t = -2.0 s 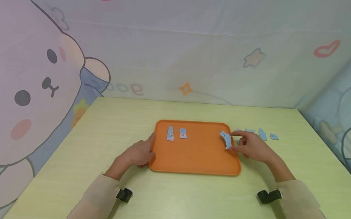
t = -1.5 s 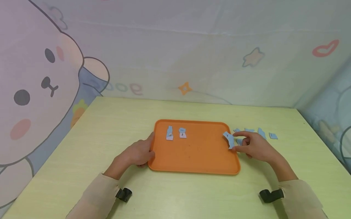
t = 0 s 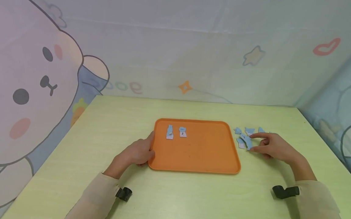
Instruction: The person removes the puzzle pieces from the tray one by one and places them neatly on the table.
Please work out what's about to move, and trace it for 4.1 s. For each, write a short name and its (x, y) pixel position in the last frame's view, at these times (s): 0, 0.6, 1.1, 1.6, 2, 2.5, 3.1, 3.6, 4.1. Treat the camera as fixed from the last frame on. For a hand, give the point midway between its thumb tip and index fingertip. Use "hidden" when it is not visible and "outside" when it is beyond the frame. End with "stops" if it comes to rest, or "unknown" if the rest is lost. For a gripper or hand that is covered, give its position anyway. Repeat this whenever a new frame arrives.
long curved blue puzzle piece: (247, 141) (253, 143) (254, 145) (254, 146) (255, 149) stops
right hand: (244, 141) (250, 143) (251, 145) (251, 145) (251, 141) (247, 137) (240, 136) (232, 135) (223, 134)

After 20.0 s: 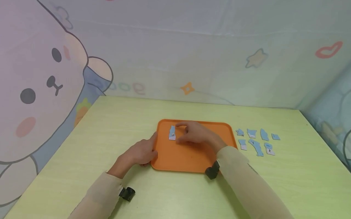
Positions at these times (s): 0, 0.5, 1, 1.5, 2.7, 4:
tall blue and pink puzzle piece: (172, 133) (172, 133) (172, 134) (173, 134) (189, 141) (214, 143)
right hand: (174, 132) (173, 131) (173, 132) (173, 133) (188, 138) (212, 142)

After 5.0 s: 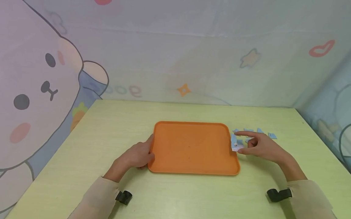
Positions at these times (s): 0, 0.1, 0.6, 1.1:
tall blue and pink puzzle piece: (235, 143) (238, 142) (251, 142) (263, 147)
right hand: (231, 141) (234, 141) (247, 140) (256, 144)

